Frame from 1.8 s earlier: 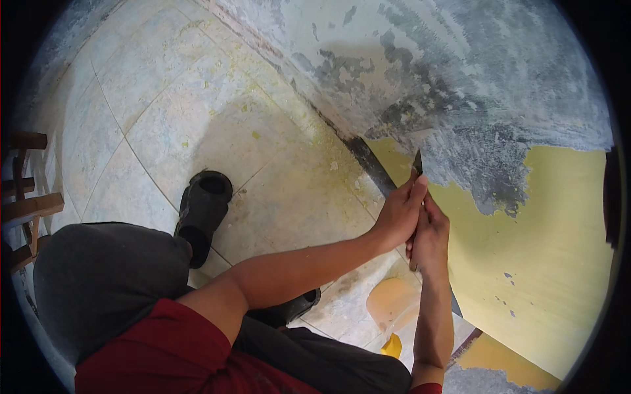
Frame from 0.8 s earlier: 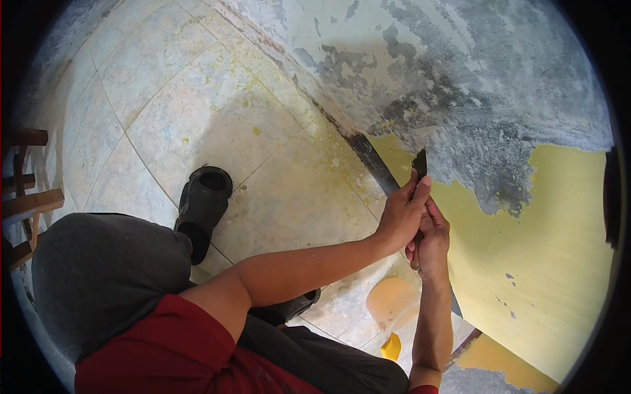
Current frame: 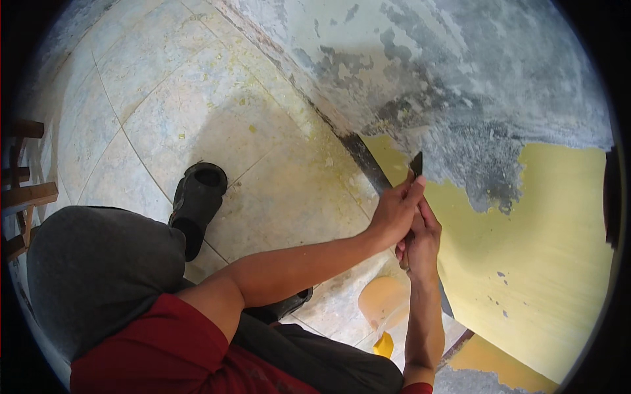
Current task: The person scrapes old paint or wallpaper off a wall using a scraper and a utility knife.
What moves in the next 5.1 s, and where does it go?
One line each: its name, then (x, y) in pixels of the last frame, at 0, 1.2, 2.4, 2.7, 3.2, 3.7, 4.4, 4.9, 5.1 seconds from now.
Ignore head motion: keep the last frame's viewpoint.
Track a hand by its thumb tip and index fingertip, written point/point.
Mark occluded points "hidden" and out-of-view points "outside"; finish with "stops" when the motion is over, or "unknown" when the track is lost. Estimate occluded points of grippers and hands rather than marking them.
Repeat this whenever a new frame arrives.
dark-bladed scraper with wooden handle: (413, 199) (411, 197) (406, 203) (362, 180) (335, 160) (424, 208) (416, 197) stops
left hand: (421, 175)/(423, 190) (419, 177)/(422, 194) (411, 182)/(415, 195) (371, 149)/(378, 160) (320, 78)/(319, 67) (420, 181)/(427, 183) (414, 180)/(423, 181) (413, 177)/(420, 178) (416, 177)/(416, 172)
right hand: (418, 206)/(409, 192) (413, 205)/(408, 187) (406, 206)/(405, 187) (360, 177)/(365, 158) (336, 166)/(328, 147) (424, 220)/(423, 197) (413, 195)/(408, 184) (415, 194)/(410, 181) (418, 198)/(415, 185)

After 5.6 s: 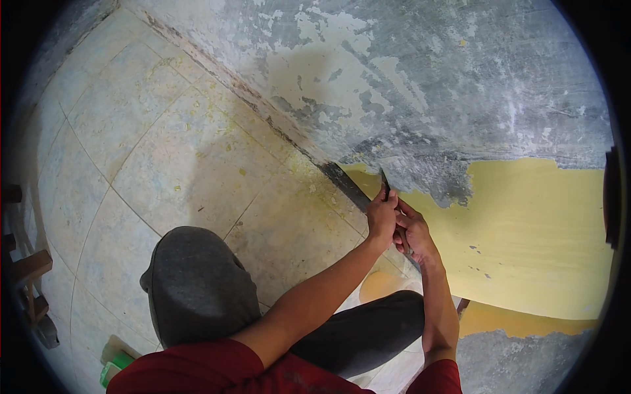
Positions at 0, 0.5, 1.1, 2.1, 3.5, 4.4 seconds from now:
dark-bladed scraper with wooden handle: (393, 208) (392, 203) (393, 199) (392, 196) (388, 201) (376, 203)
left hand: (394, 193)/(391, 185) (395, 193)/(389, 184) (392, 188)/(387, 179) (391, 184)/(397, 180) (393, 189)/(388, 180) (380, 187)/(386, 190)
right hand: (396, 215)/(389, 200) (397, 214)/(391, 201) (397, 208)/(390, 198) (393, 201)/(388, 191) (394, 208)/(386, 199) (383, 206)/(374, 194)

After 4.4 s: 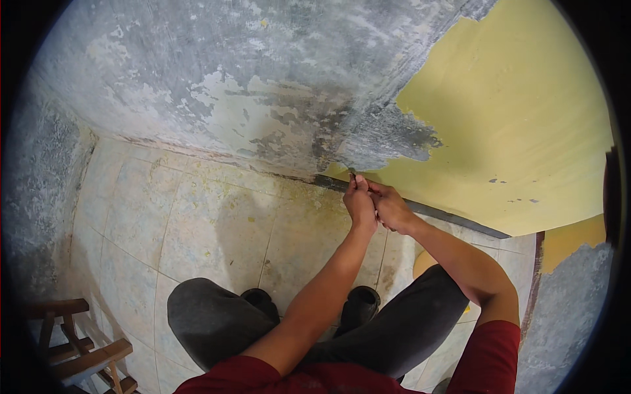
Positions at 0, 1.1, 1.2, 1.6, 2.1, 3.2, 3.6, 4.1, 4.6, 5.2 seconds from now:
dark-bladed scraper with wooden handle: (366, 192) (366, 189) (364, 188) (362, 191) (359, 189) (405, 246) (484, 268) (454, 272) (477, 281) (400, 201)
left hand: (362, 175)/(370, 174) (360, 179)/(367, 181) (361, 178)/(368, 180) (352, 174)/(359, 174) (343, 172)/(354, 173) (370, 190)/(336, 172) (383, 226)/(378, 208) (432, 294)/(436, 287) (445, 298)/(449, 293) (389, 190)/(376, 184)
right hand: (370, 192)/(361, 185) (367, 195)/(363, 186) (370, 194)/(365, 187) (363, 190)/(358, 187) (354, 188)/(351, 184) (411, 251)/(404, 250) (481, 274)/(481, 265) (458, 281)/(457, 277) (479, 293)/(479, 284) (409, 213)/(402, 197)

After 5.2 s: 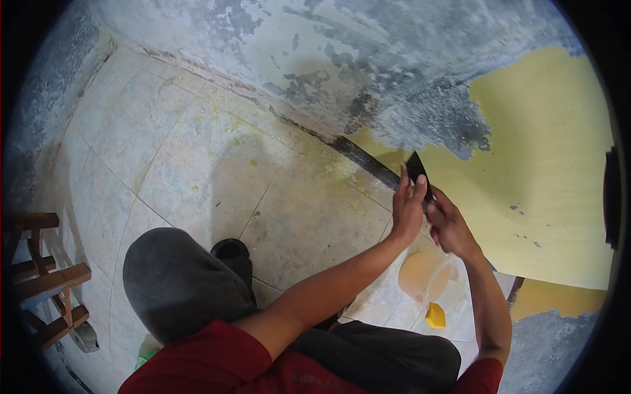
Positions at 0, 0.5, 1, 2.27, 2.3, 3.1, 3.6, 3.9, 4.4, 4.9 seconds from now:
dark-bladed scraper with wooden handle: (425, 192) (402, 173) (399, 174) (398, 173) (398, 175) stops
left hand: (418, 176)/(403, 166) (405, 164)/(407, 158) (404, 165)/(407, 159) (403, 167)/(392, 156) (403, 168)/(393, 156) stops
right hand: (431, 207)/(427, 189) (405, 178)/(395, 173) (403, 178)/(393, 170) (402, 178)/(390, 175) (403, 179)/(391, 175) (402, 182)/(392, 175) (395, 192)/(396, 175) stops

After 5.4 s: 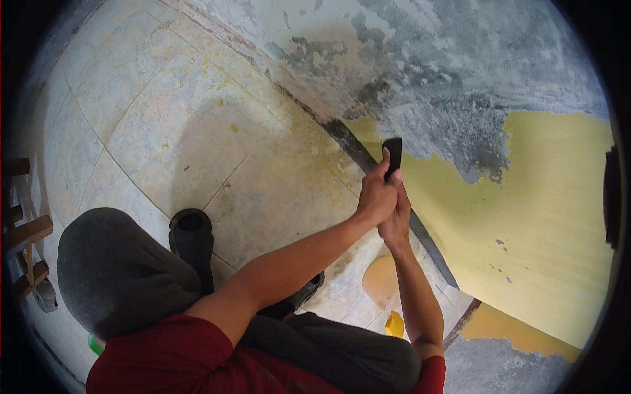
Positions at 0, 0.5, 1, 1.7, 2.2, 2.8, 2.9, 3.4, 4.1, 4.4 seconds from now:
dark-bladed scraper with wooden handle: (391, 177) (394, 175) (393, 178) (391, 179) (387, 176) (382, 174) (383, 174) (377, 163) (370, 156) (380, 167)
left hand: (399, 174)/(385, 154) (397, 174)/(384, 154) (400, 174)/(385, 154) (397, 178)/(384, 159) (393, 172)/(381, 158) (387, 166)/(381, 153) (388, 170)/(383, 158) (381, 158)/(378, 154) (378, 153)/(378, 149) (388, 163)/(385, 152)
right hand: (385, 185)/(384, 173) (387, 187)/(383, 174) (386, 187)/(384, 175) (381, 189)/(379, 177) (377, 186)/(375, 177) (371, 180)/(378, 164) (371, 182)/(380, 165) (368, 171)/(373, 155) (361, 171)/(365, 155) (373, 178)/(375, 166)

